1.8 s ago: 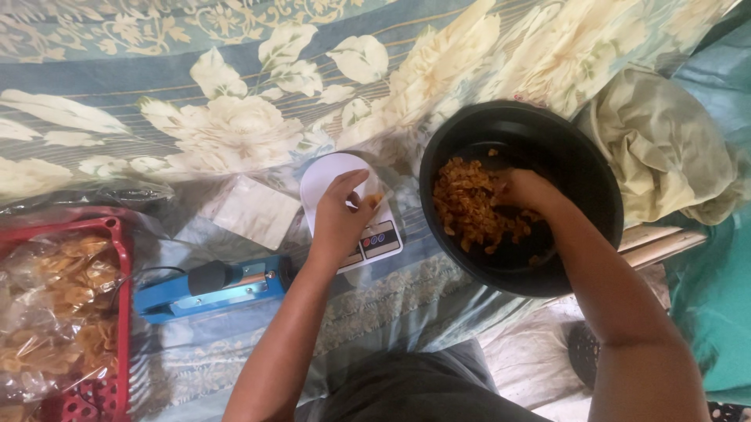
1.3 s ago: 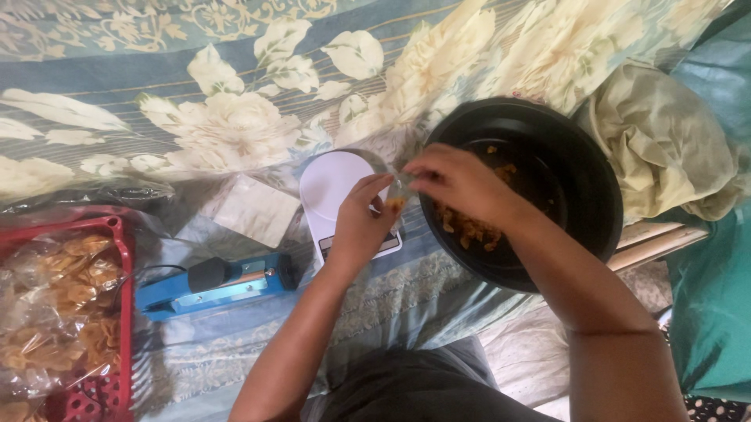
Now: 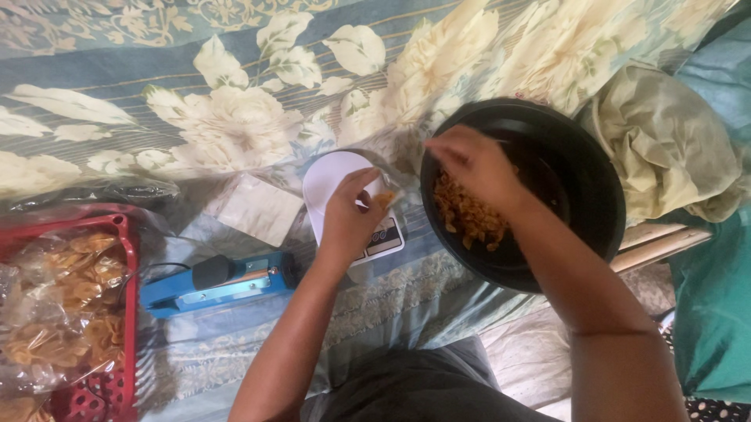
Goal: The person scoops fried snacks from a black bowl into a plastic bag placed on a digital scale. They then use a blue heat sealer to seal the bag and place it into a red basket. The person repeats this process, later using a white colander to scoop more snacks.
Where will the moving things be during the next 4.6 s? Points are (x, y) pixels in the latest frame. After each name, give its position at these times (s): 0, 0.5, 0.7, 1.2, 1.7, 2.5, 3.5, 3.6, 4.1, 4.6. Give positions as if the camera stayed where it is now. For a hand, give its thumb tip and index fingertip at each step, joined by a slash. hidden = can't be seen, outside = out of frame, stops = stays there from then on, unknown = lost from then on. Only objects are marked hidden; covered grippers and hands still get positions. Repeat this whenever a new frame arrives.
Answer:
right hand: (435, 160)/(424, 146) (476, 189)/(468, 178) (502, 170)/(492, 158) (473, 178)/(469, 175) (504, 202)/(501, 190) (475, 182)/(473, 175) (476, 159)/(485, 153) (470, 156)/(478, 153) (391, 194)/(384, 185) (398, 188)/(394, 187)

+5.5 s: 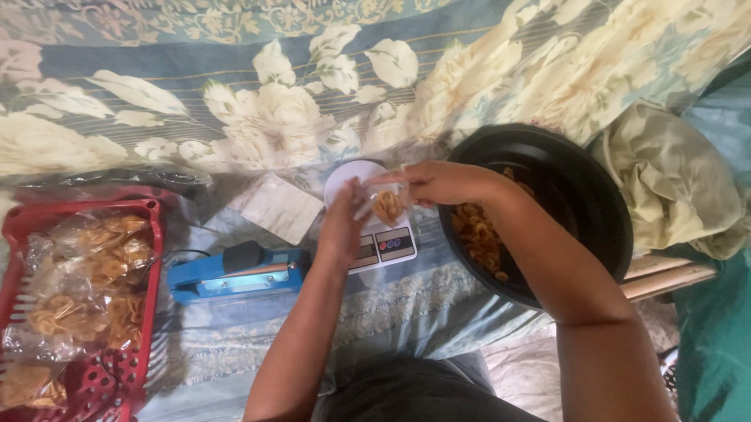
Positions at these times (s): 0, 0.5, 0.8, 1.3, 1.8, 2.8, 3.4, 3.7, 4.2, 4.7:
small clear plastic snack bag: (388, 202) (369, 201) (360, 197) (372, 200) (366, 196) (370, 186) (373, 186) (372, 184) (369, 193) (392, 196)
left hand: (346, 184)/(359, 176) (343, 194)/(369, 181) (358, 195)/(359, 180) (347, 197)/(355, 189) (351, 205)/(361, 187) (364, 208)/(375, 187) (361, 207)/(373, 185) (365, 219)/(377, 195) (361, 205)/(369, 184) (381, 193)/(385, 171)
right hand: (409, 198)/(374, 182) (388, 191)/(389, 185) (388, 179)/(389, 174) (386, 181)/(400, 174) (395, 205)/(379, 196) (503, 195)/(499, 190) (494, 206)/(489, 201) (483, 213)/(478, 208) (462, 214)/(461, 207) (419, 181)/(422, 175)

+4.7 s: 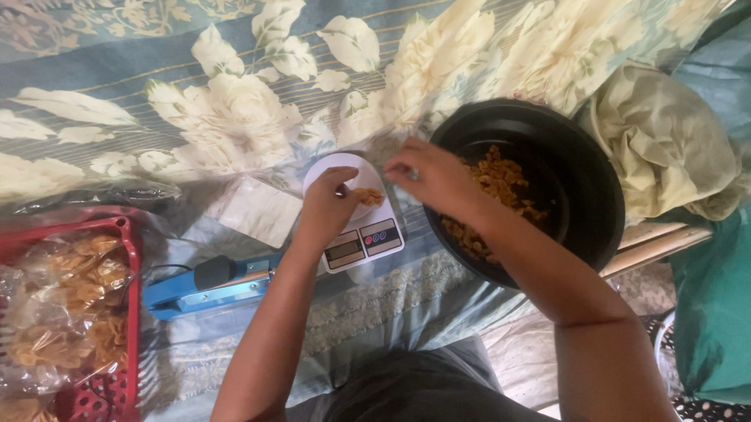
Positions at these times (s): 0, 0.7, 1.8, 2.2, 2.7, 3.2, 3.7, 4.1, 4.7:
left hand: (354, 193)/(355, 171) (346, 191)/(347, 168) (352, 190)/(353, 166) (345, 194)/(344, 169) (360, 197)/(359, 171) (349, 189)/(351, 166) (343, 190)/(341, 166) stops
right hand: (389, 179)/(391, 172) (444, 180)/(441, 176) (438, 189)/(433, 184) (462, 203)/(461, 197) (382, 186)/(381, 176) (464, 244)/(452, 234) (510, 266)/(496, 271) (472, 195)/(465, 188) (467, 192)/(459, 186)

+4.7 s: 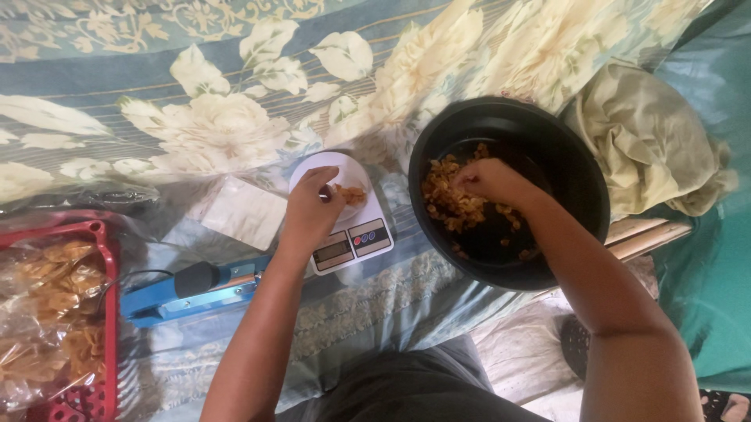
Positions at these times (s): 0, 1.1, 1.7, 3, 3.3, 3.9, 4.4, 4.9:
small clear plastic snack bag: (350, 195) (333, 178) (333, 186) (327, 188) (325, 188) (324, 188) (319, 192) (334, 183)
left hand: (337, 194)/(337, 167) (319, 178)/(315, 157) (333, 208)/(336, 188) (325, 212)/(333, 191) (318, 213)/(326, 196) (321, 213)/(327, 195) (311, 222)/(319, 205) (350, 210)/(350, 192)
right hand: (464, 189)/(456, 183) (451, 157)/(449, 147) (489, 158)/(488, 158) (475, 179)/(471, 169) (477, 168)/(476, 165) (467, 176)/(467, 173) (348, 209)/(336, 200) (433, 167)/(432, 158)

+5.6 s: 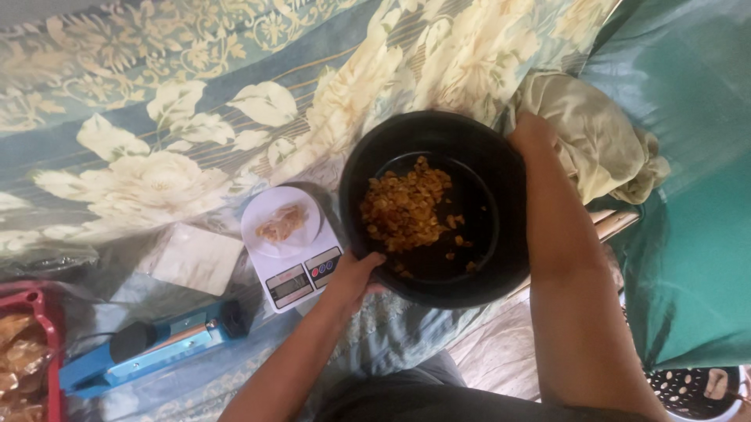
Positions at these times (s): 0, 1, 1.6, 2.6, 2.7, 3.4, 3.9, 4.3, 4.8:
black bowl: (437, 209) (447, 104) (575, 117) (547, 127) (552, 139) (551, 162) stops
beige cloth: (590, 137) (625, 234) (534, 260) (423, 230) (423, 230) (428, 229) (442, 238) (422, 219) (420, 168)
white colander of snacks: hidden hidden (506, 260) (414, 230) (414, 230) (420, 232) (425, 245) (406, 226) (409, 181)
left hand: (381, 254)/(377, 242) (294, 175)/(297, 146) (482, 131)/(462, 102) (501, 158)/(485, 145) (465, 178)/(440, 138) (379, 295)/(359, 280) (384, 314)/(396, 303) (345, 313)/(355, 297) (371, 254)/(379, 242)
right hand: (514, 134)/(520, 124) (486, 234)/(487, 220) (490, 306)/(479, 277) (519, 201)/(523, 189) (524, 200)/(530, 190) (453, 171)/(455, 157) (471, 146)/(486, 147) (473, 220)/(480, 219) (480, 252)/(490, 247)

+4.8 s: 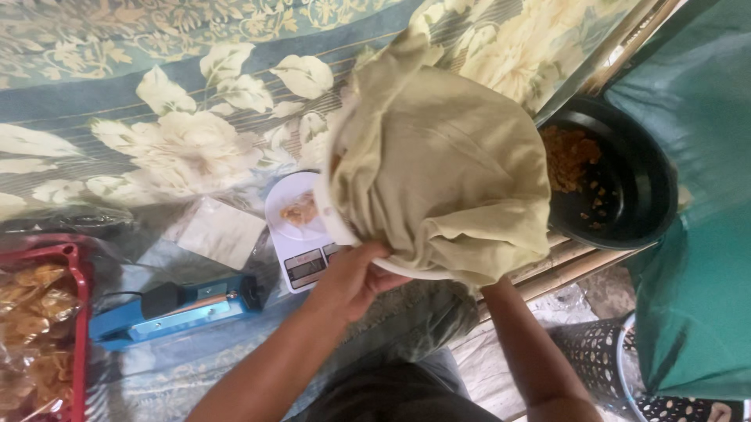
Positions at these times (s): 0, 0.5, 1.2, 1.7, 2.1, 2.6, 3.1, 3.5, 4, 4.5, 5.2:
beige cloth: (441, 170) (458, 186) (446, 193) (514, 148) (539, 145) (578, 38) (478, 116) (483, 107) (449, 139) stops
white colander of snacks: (428, 182) (454, 194) (447, 202) (450, 202) (456, 203) (452, 204) (448, 198) (441, 193) (432, 205) stops
left hand: (385, 250)/(392, 239) (430, 244)/(440, 239) (370, 189)/(369, 184) (445, 176)/(421, 118) (527, 131)/(529, 111) (434, 144)/(441, 123) (386, 185)/(391, 158) (397, 214)/(393, 191) (292, 242)/(291, 223) (285, 214)/(289, 195) (286, 203)/(287, 183)
right hand: (489, 262)/(499, 258) (455, 297)/(441, 281) (408, 220)/(411, 184) (571, 104)/(561, 79) (581, 114)/(562, 119) (625, 30)/(633, 21) (497, 122)/(489, 117) (498, 127)/(496, 124) (333, 244)/(312, 226) (361, 184)/(345, 173) (375, 179)/(373, 172)

